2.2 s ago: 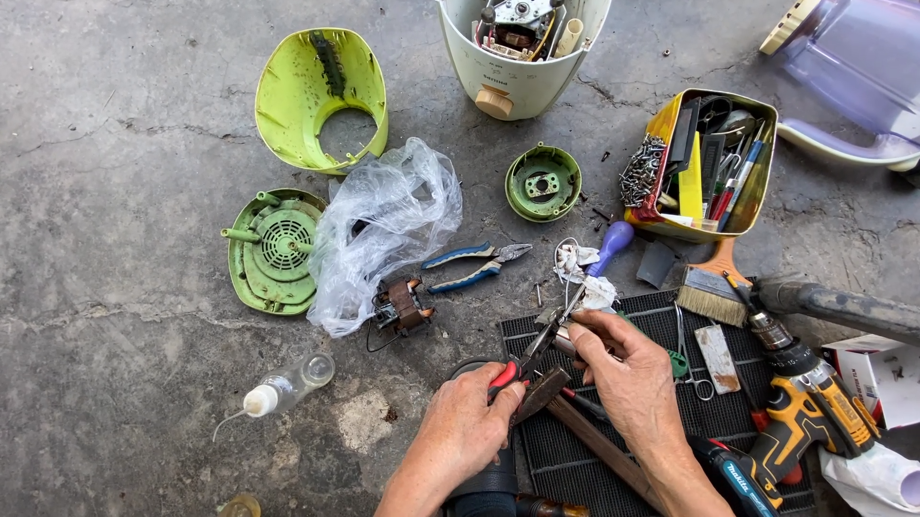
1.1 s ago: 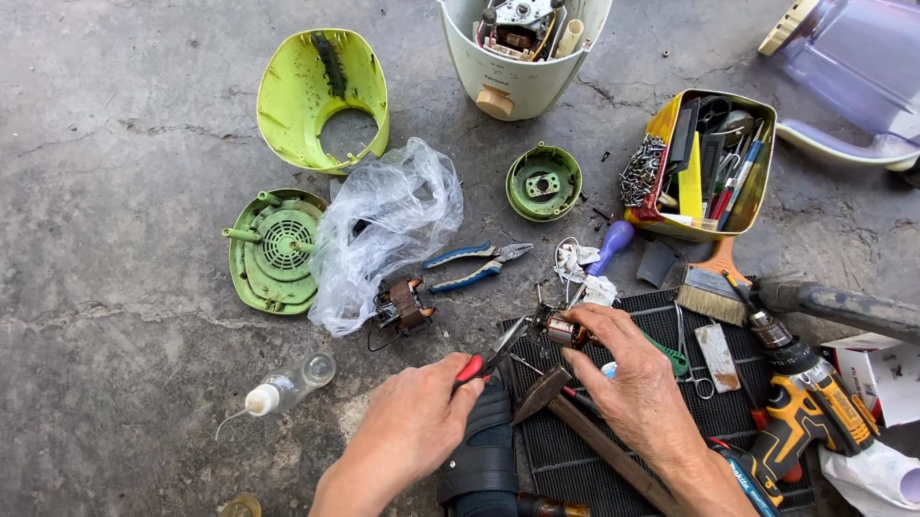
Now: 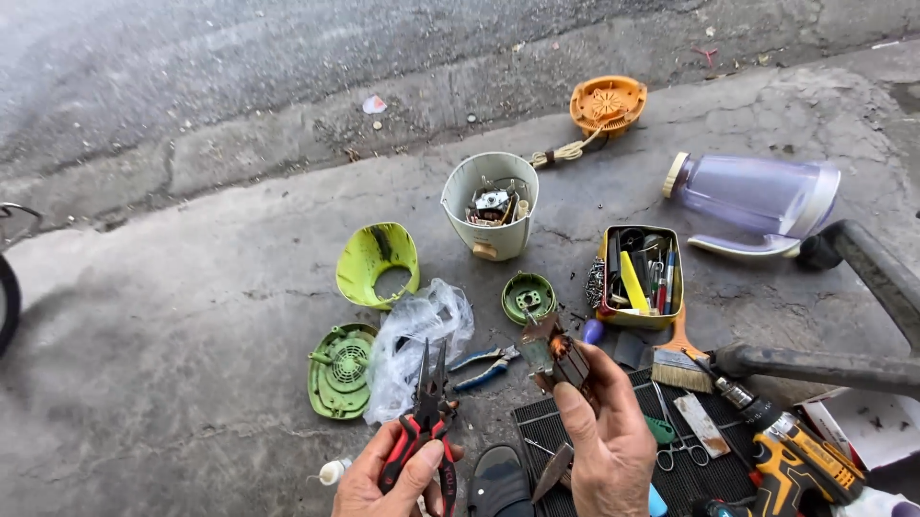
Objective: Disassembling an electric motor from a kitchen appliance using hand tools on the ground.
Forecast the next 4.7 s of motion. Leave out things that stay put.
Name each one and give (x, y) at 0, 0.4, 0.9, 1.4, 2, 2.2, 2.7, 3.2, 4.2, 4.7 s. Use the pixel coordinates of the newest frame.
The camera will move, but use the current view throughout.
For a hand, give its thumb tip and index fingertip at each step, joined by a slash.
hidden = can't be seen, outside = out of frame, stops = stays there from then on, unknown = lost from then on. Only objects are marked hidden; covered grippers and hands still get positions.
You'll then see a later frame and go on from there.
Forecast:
red and black needle-nose pliers: (425, 421) (423, 455) (441, 474) (461, 415) (492, 417) (497, 411) (494, 411) (484, 407) (447, 435) (473, 472)
motor rotor with metal bracket: (566, 360) (548, 395) (591, 434) (583, 450) (587, 458) (590, 460) (589, 450) (584, 428) (596, 427) (603, 433)
left hand: (435, 442)/(439, 420) (422, 492)/(412, 445) outside/(424, 469) (494, 432)/(488, 390) (539, 461)/(516, 394) (541, 455)/(522, 393) (531, 445)/(516, 386) (527, 441)/(505, 363) (476, 466)/(453, 386) outside/(453, 471)
right hand: (560, 387)/(576, 346) (539, 433)/(575, 378) (573, 467)/(619, 423) (560, 483)/(591, 407) (555, 484)/(588, 415) (556, 483)/(587, 417) (560, 469)/(585, 396) (560, 455)/(572, 385) (569, 449)/(602, 390) (578, 453)/(623, 398)

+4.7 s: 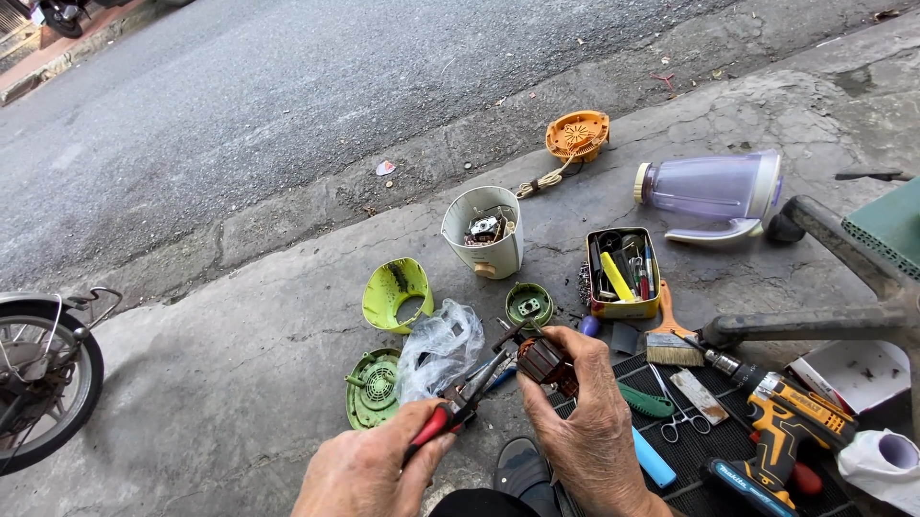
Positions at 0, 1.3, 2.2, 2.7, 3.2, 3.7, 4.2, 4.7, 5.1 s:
red and black needle-nose pliers: (456, 408) (461, 395) (476, 397) (482, 394) (484, 416) (488, 412) (490, 404) (486, 402) (453, 446)
motor rotor with metal bracket: (540, 359) (534, 366) (529, 375) (526, 378) (528, 385) (533, 377) (534, 375) (539, 370) (522, 391)
left hand: (447, 443)/(442, 410) (453, 422)/(437, 432) (469, 420)/(446, 431) (475, 414)/(452, 425) (477, 434)/(460, 458) (492, 433)/(463, 449) (480, 424)/(465, 446) (480, 422)/(467, 451) (462, 428)/(457, 458)
right hand: (527, 379)/(549, 330) (532, 391)/(531, 341) (531, 393)/(523, 348) (528, 395)/(518, 359) (534, 410)/(523, 362) (539, 403)/(527, 355) (535, 398)/(533, 354) (542, 395)/(540, 351) (518, 416)/(526, 373)

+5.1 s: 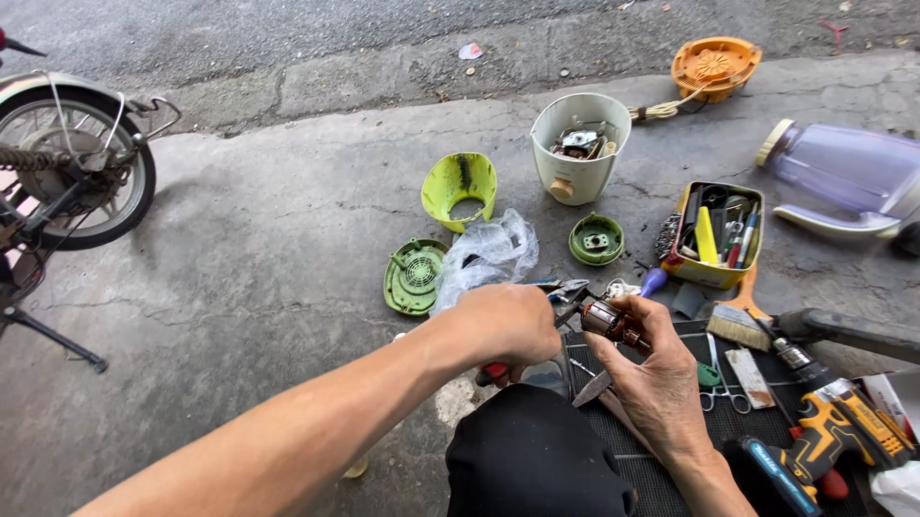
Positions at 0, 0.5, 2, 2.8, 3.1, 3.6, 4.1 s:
red and black needle-nose pliers: (525, 349) (509, 352) (558, 284) (600, 296) (724, 233) (643, 362) (602, 369)
motor rotor with metal bracket: (604, 319) (582, 328) (615, 297) (632, 320) (618, 358) (515, 278) (517, 286)
left hand: (541, 335)/(525, 361) (521, 335)/(512, 366) (590, 305)/(580, 286) (619, 345)/(634, 321) (620, 387)/(652, 343) (508, 269)/(528, 270) (530, 292)/(517, 279)
right hand: (591, 342)/(613, 303) (573, 348)/(590, 315) (602, 326)/(583, 277) (603, 249)/(566, 281) (770, 181)/(726, 195) (616, 367)/(613, 346) (588, 385)/(587, 405)

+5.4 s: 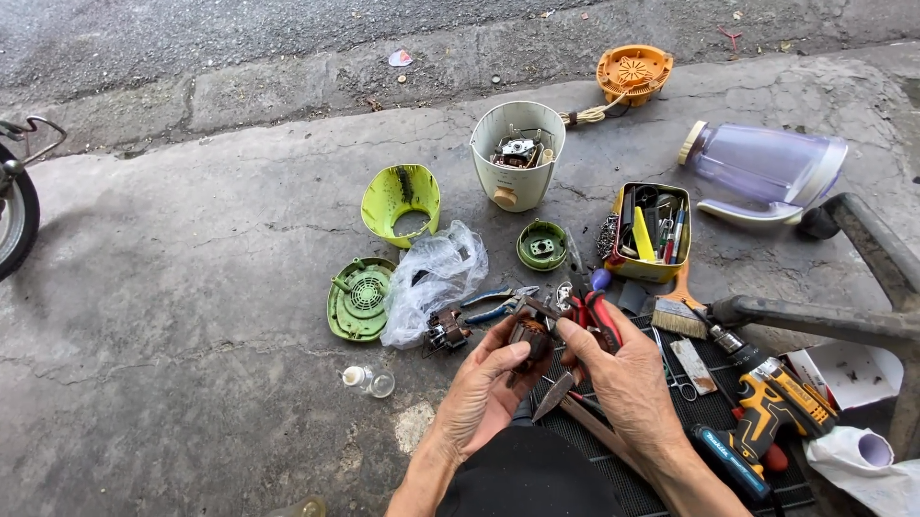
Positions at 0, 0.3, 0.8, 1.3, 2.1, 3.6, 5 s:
red and black needle-nose pliers: (589, 304) (589, 290) (600, 292) (601, 292) (598, 357) (573, 349) (595, 337)
motor rotor with metal bracket: (529, 337) (541, 336) (549, 333) (549, 337) (524, 332) (521, 330) (527, 324)
left hand: (524, 349)/(525, 317) (528, 322)/(543, 311) (542, 312)/(552, 309) (546, 313)/(553, 315) (527, 318)/(528, 320) (518, 320)/(523, 327) (553, 333)/(532, 323)
right hand: (561, 323)/(560, 322) (564, 317)/(567, 304) (575, 313)/(575, 304) (575, 315)/(577, 306) (605, 381)/(607, 361) (581, 367)/(601, 380) (590, 353)/(624, 373)

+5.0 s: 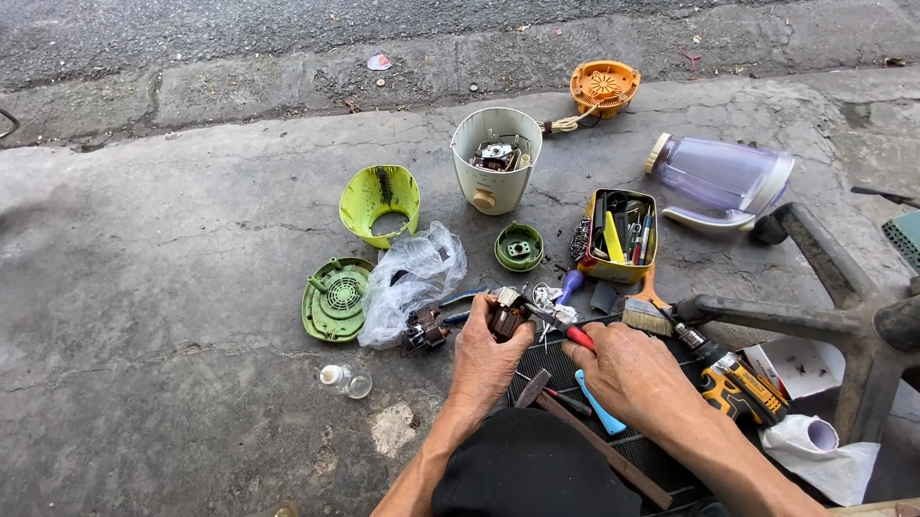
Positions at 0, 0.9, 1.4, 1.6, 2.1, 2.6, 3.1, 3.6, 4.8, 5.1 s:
red and black needle-nose pliers: (569, 330) (565, 338) (567, 345) (568, 341) (568, 343) (539, 347) (499, 331) (505, 322) (484, 321) (487, 329)
motor rotor with metal bracket: (505, 319) (507, 327) (511, 333) (514, 330) (513, 325) (501, 305) (493, 264) (511, 251) (506, 240) (506, 240)
left hand: (530, 326)/(509, 318) (525, 335)/(516, 330) (525, 343)/(520, 331) (527, 344)/(518, 330) (528, 346)/(510, 316) (507, 340)/(491, 319) (484, 311)/(477, 291) (504, 289)/(500, 276) (489, 351)/(471, 320) (492, 369)/(471, 318)
right hand: (564, 346)/(596, 365) (564, 350)/(591, 361) (564, 359)/(593, 376) (568, 356)/(591, 374) (568, 358)/(575, 374) (525, 357)/(536, 386) (489, 329)/(487, 348) (499, 314)/(490, 330) (481, 324)/(474, 333) (502, 282)/(513, 255)

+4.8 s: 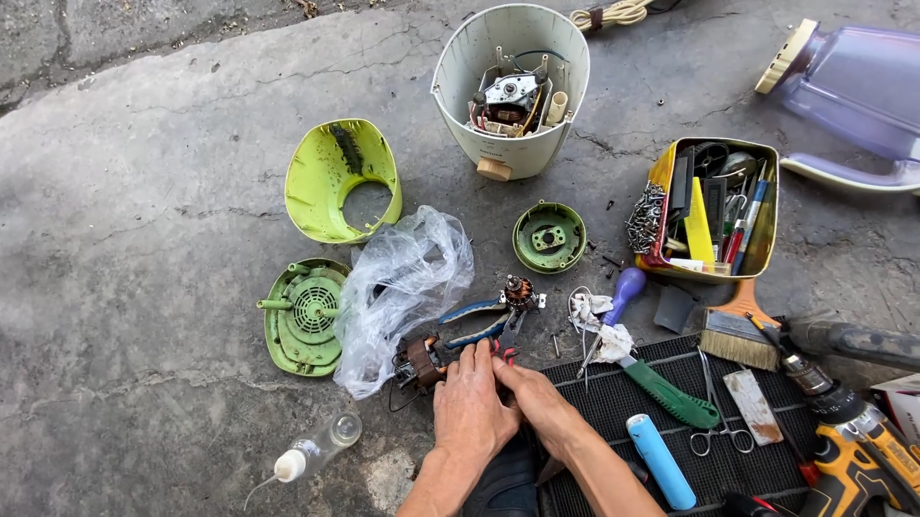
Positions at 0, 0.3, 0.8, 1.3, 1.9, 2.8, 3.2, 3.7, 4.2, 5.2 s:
motor rotor with metal bracket: (517, 292) (517, 292) (547, 295) (533, 301) (535, 298) (526, 299) stops
wooden-handled hammer: (552, 470) (552, 470) (552, 470) (552, 470) (552, 470) (552, 470) (601, 480) (558, 422) (530, 365) (567, 465)
left hand: (509, 391)/(484, 343) (514, 409)/(484, 340) (518, 383)/(489, 321) (505, 384)/(485, 330) (508, 383)/(483, 318) (503, 387)/(476, 314) stops
right hand: (496, 362)/(488, 365) (524, 318)/(541, 265) (533, 300)/(546, 283) (522, 306)/(534, 280) (518, 305)/(532, 281) (541, 314)/(561, 292) (614, 500)/(624, 462) (572, 439)/(574, 400) (551, 379)/(556, 341) (586, 447)/(596, 404)

